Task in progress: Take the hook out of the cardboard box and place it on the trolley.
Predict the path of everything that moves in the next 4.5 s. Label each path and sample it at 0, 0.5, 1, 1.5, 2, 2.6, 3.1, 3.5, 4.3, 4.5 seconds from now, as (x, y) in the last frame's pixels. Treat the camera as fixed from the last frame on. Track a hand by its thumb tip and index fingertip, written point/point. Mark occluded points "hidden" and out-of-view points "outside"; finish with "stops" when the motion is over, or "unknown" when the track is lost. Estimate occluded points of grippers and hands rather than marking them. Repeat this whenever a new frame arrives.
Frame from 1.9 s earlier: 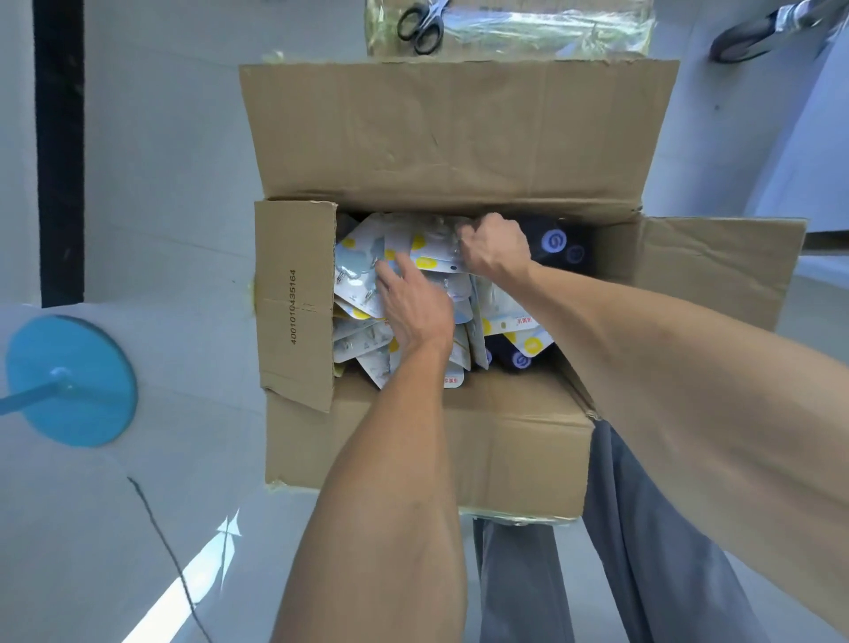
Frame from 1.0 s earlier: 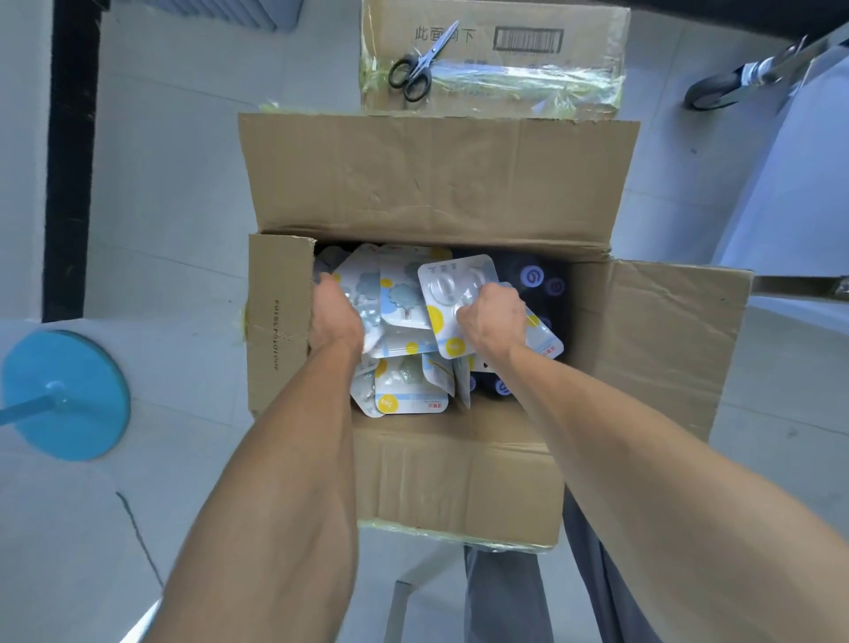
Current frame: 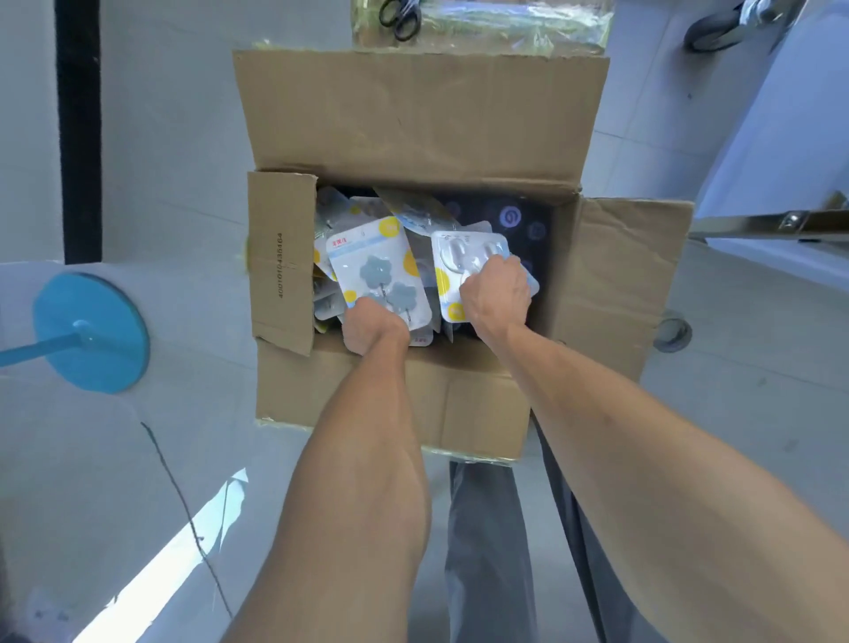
blue flower hook pack: (378, 273) (336, 221) hidden hidden hidden hidden outside stops
white oval hook pack: (467, 272) (565, 138) hidden hidden hidden hidden hidden hidden hidden hidden
right hand: (489, 280)/(490, 278) (603, 178)/(591, 206) unknown

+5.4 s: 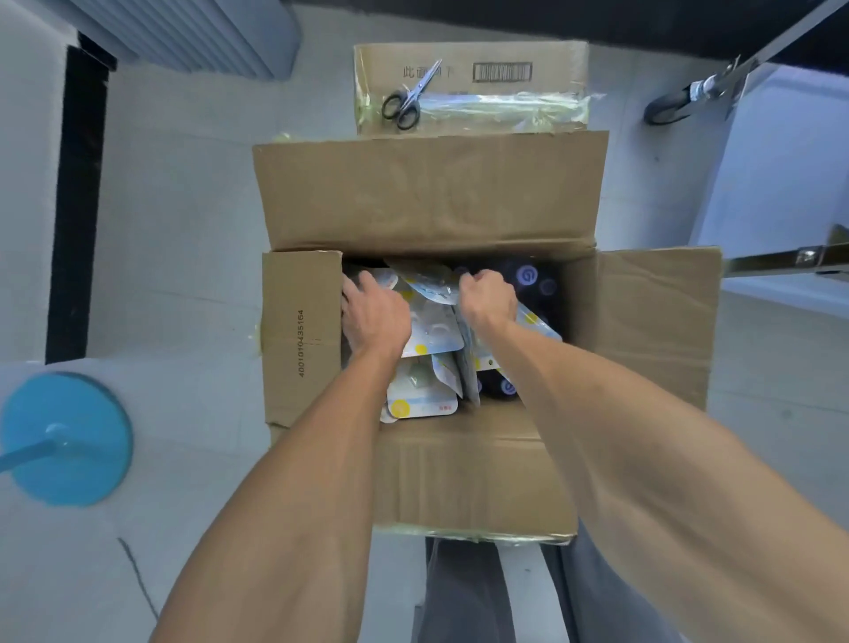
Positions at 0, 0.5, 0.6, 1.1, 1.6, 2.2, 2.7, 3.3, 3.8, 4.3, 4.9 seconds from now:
blue round hook pack: (431, 284) (433, 290) (435, 291) (451, 316) (482, 302) (486, 320) (491, 331) (494, 333) (594, 265) hidden hidden
pale green hook pack: hidden (371, 302) (369, 303) (371, 312) (371, 312) (374, 290) (394, 317) (391, 325) (418, 293) hidden hidden
left hand: (380, 292)/(370, 286) (368, 325)/(352, 324) (365, 328)/(349, 322) (440, 345)/(414, 283) (455, 347)/(464, 333) (385, 302)/(363, 276) (380, 306)/(371, 312) (376, 320)/(370, 324) (396, 272)/(374, 267) unknown
right hand: (474, 277)/(471, 283) (458, 308)/(458, 305) (462, 308)/(461, 310) (467, 305)/(476, 319) (452, 320)/(468, 333) (491, 351)/(500, 337) (518, 353)/(524, 345) (508, 345)/(508, 343) (624, 278)/(618, 272) unknown

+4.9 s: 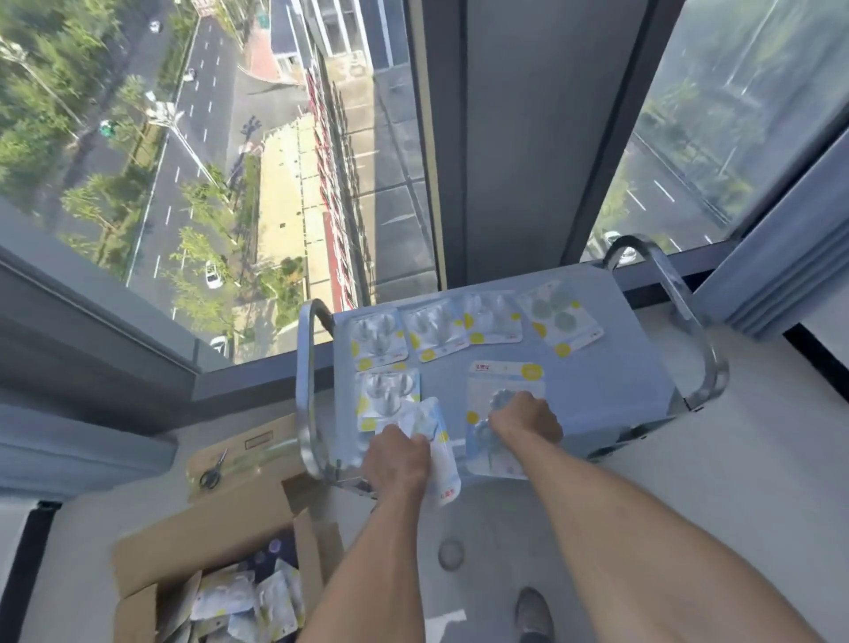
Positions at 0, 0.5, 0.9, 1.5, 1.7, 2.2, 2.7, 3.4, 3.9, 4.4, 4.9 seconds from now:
blue round hook pack: (505, 416) (528, 395) (503, 373) (450, 393) (450, 393) (458, 397) stops
pale green hook pack: (423, 448) (461, 394) (455, 381) hidden hidden hidden hidden hidden hidden hidden hidden
white oval hook pack: hidden hidden hidden hidden hidden hidden hidden hidden hidden (172, 602) (194, 592)
left hand: (414, 435)/(404, 445) (454, 395)/(445, 401) (453, 395)/(450, 399) (397, 396)/(379, 374) (396, 405)/(379, 389) (396, 380)/(359, 371) (405, 416)/(373, 407) (274, 621)/(259, 621) outside outside (185, 603)/(192, 600)
right hand: (500, 413)/(515, 408) (524, 389)/(534, 388) (503, 370)/(511, 369) (452, 389)/(455, 382) (455, 388)/(458, 382) (465, 371)/(474, 352) (464, 414)/(469, 368) (347, 597)/(351, 567) outside/(215, 636) (220, 633)/(226, 629) (253, 605)/(253, 606)

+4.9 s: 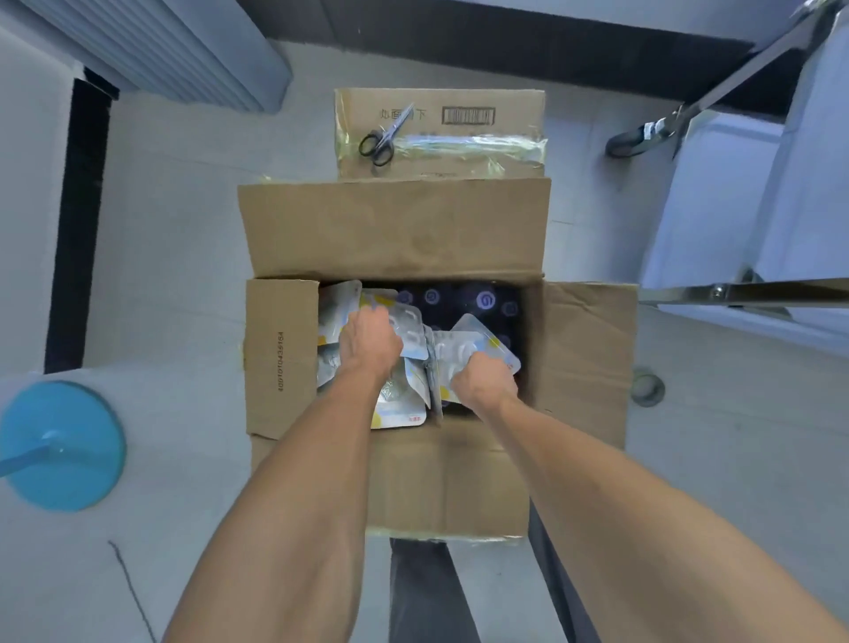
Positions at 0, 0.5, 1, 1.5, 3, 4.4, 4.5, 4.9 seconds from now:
white oval hook pack: (398, 329) (402, 336) (385, 340) (378, 353) hidden hidden hidden hidden
white oval hook pack: (460, 362) (461, 361) (455, 354) (471, 372) hidden outside outside outside
left hand: (371, 334)/(379, 332) (378, 335)/(384, 323) (376, 335)/(362, 337) (367, 356)/(366, 353) unknown
right hand: (473, 379)/(469, 377) (450, 379)/(459, 387) (458, 378)/(452, 370) (476, 378)/(477, 381) unknown

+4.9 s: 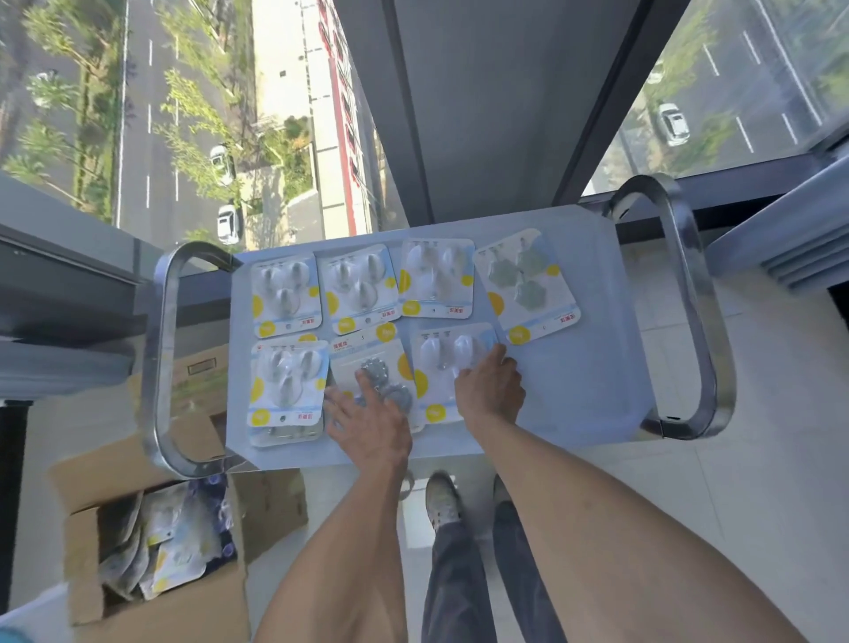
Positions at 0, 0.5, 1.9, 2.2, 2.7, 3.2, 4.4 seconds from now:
green hexagon hook pack: hidden hidden hidden hidden hidden (119, 567) (186, 555)
left hand: (384, 399)/(354, 373) (394, 395)/(364, 358) (154, 569)/(102, 552) outside outside/(50, 638) (121, 573)/(116, 568) (195, 533)/(200, 532)
right hand: (471, 369)/(498, 353) (453, 368)/(476, 328) (178, 562)/(169, 509) outside/(101, 618) (110, 642)/(123, 618) (171, 562)/(177, 553) (224, 533)/(225, 531)

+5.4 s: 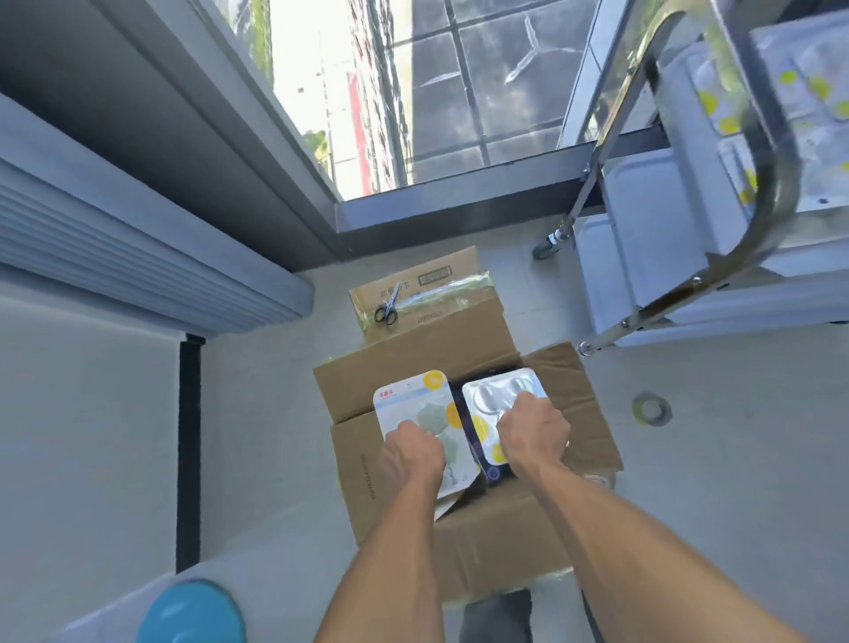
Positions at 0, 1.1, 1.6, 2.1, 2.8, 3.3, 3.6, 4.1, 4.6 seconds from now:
green hexagon hook pack: (426, 431) outside outside outside outside stops
white oval hook pack: (509, 412) outside outside outside outside outside outside outside outside
left hand: (419, 435)/(417, 444) outside outside outside outside outside outside outside outside
right hand: (526, 419)/(519, 418) outside outside outside outside outside outside outside outside

